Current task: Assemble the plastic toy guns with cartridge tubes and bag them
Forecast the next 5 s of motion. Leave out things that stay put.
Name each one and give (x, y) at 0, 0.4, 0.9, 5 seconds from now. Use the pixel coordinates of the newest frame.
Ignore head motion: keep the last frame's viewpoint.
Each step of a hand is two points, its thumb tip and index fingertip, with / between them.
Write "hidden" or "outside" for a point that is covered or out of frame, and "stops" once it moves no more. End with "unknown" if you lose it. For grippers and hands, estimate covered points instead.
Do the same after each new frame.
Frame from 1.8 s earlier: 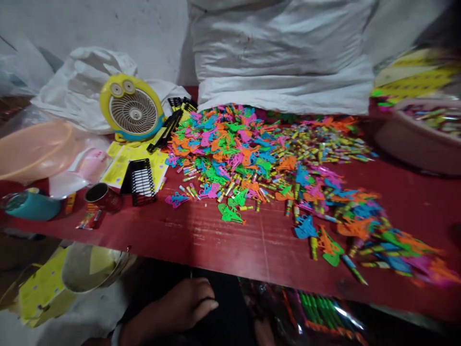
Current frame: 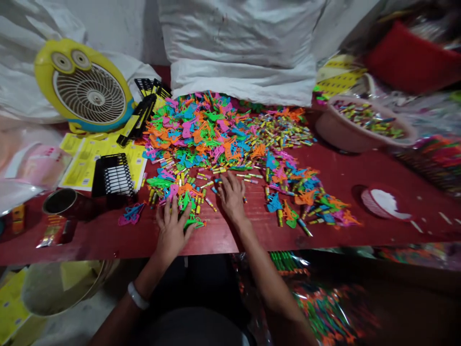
right hand: (220, 188)/(219, 176) (244, 197)/(244, 191) (282, 184)/(293, 178) unknown

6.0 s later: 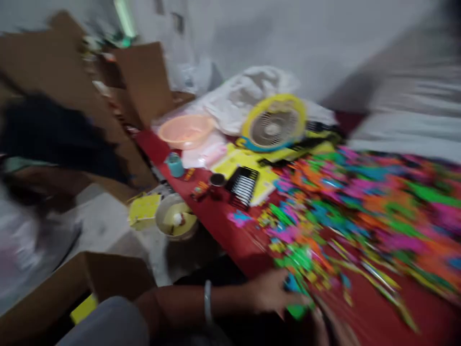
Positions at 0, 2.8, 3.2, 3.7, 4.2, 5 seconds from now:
left hand: (322, 307)/(308, 292) (321, 302)/(323, 288) (307, 289)/(316, 282) (299, 283)/(313, 282) (295, 280)/(311, 281) (290, 287)/(294, 270)
right hand: (298, 292)/(303, 281) outside (427, 338)/(424, 313) (385, 295)/(377, 292) (375, 299)/(369, 292) (344, 290)/(347, 291)

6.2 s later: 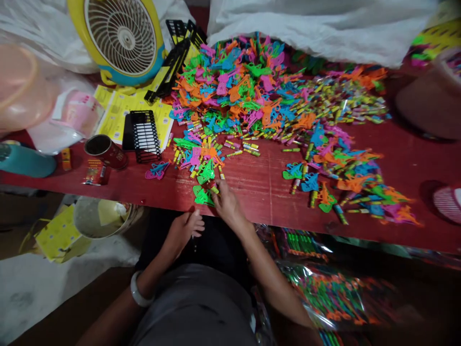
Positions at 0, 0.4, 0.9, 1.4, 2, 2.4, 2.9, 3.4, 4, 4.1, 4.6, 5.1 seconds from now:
green toy gun: (201, 195) (201, 210) (200, 200) (201, 202) (275, 177) (283, 175) stops
blue and pink toy gun: (157, 170) (157, 170) (157, 170) (157, 170) (165, 170) (174, 186) (194, 201) (195, 202) (234, 196) (270, 175) (268, 165) (268, 165)
green toy gun: (207, 173) (207, 173) (207, 173) (207, 173) (207, 173) (207, 173) (207, 173) (207, 173) (207, 173) (207, 173) (209, 178) (207, 199)
yellow cartridge tube: (215, 190) (223, 208) (224, 213) (227, 206) (292, 186) hidden hidden hidden hidden hidden hidden hidden
yellow and pink cartridge tube: hidden hidden hidden hidden hidden (211, 202) (216, 203) (214, 203) (250, 206) (252, 201) (262, 177) (262, 177)
yellow cartridge tube: hidden hidden hidden hidden hidden hidden hidden hidden hidden hidden (227, 188) (228, 199)
left hand: (200, 208)/(201, 218) (205, 216)/(199, 225) (207, 197)/(207, 196) (210, 199)/(209, 198) (174, 173)/(169, 167) (179, 188)/(172, 185) (203, 198)/(200, 198) (204, 199)/(203, 200) (214, 196)/(210, 198) (210, 183)/(206, 180) (205, 184)/(202, 175) (216, 191)/(210, 187)
right hand: (212, 193)/(210, 187) (210, 209)/(210, 201) (209, 209)/(213, 207) (215, 204)/(217, 207) (284, 192)/(283, 185) (205, 202)/(204, 192) (210, 204)/(204, 194) (209, 203)/(203, 195) (248, 206)/(245, 194) (266, 197)/(267, 184) (226, 183)/(221, 180) (219, 195)/(220, 191)

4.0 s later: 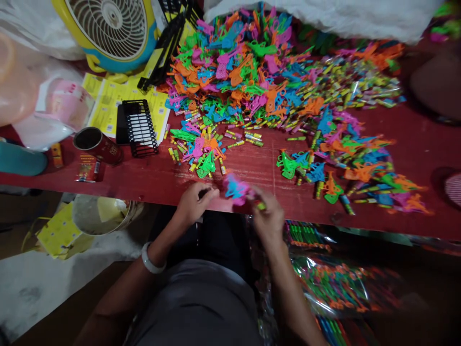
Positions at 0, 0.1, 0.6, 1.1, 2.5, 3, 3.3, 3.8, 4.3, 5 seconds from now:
blue and pink toy gun: (236, 189) (275, 165) (274, 155) stops
green toy gun: (206, 165) (206, 165) (209, 171) (207, 193) (273, 168) (288, 167) stops
pink and orange toy gun: (209, 144) (209, 144) (209, 144) (209, 144) (217, 161) (216, 179) (217, 184) (207, 181) stops
yellow and pink cartridge tube: (254, 199) (255, 194) (265, 168) stops
yellow cartridge tube: hidden hidden (228, 181) (230, 193) (290, 184) (296, 183) stops
yellow and blue cartridge tube: hidden hidden hidden hidden hidden (237, 187) (235, 190) (228, 193) (224, 193) (217, 198)
left hand: (215, 189)/(211, 192) (211, 177)/(206, 174) (206, 177)/(201, 168) (217, 184)/(211, 180) (217, 164)/(220, 157) (210, 185)/(212, 187) (219, 194)/(215, 186) (215, 185)/(213, 188) stops
right hand: (250, 199)/(247, 187) (269, 189)/(271, 175) (227, 176)/(222, 172) (220, 189)/(221, 184) (279, 190)/(280, 178) (227, 181)/(225, 184) (222, 187)/(222, 190) (219, 196)/(223, 192) (218, 194)/(218, 198) (215, 199)/(212, 196)

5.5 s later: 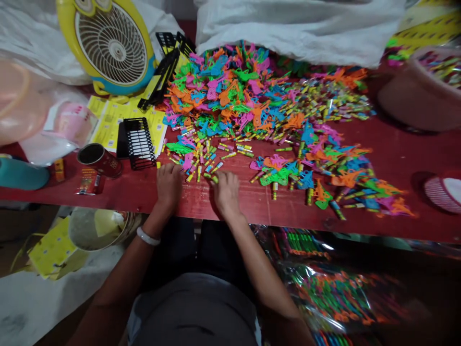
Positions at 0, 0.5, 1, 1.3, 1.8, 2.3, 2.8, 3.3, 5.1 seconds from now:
blue and pink toy gun: (183, 162) (201, 187) (195, 201) (197, 205) (196, 205) (273, 168) (279, 166) (279, 166) hidden
green toy gun: (179, 148) (179, 148) (179, 148) (179, 148) (179, 148) (176, 147) (180, 160) (183, 178) hidden
yellow cartridge tube: (212, 178) (221, 186) (219, 200) (217, 202) (214, 204) (282, 187) (284, 190) (284, 190) hidden
left hand: (179, 172)/(182, 170) (194, 188)/(195, 186) (199, 195)/(198, 193) (203, 198)/(201, 199) (202, 198)/(200, 200) (181, 149)/(175, 142) (176, 164)/(175, 163) (181, 183)/(177, 185) unknown
right hand: (218, 179)/(216, 173) (211, 184)/(217, 193) (211, 200)/(209, 197) (209, 202)/(204, 198) (207, 206)/(203, 204) (271, 190)/(276, 178) (213, 173)/(216, 168) (239, 165)/(239, 170) unknown

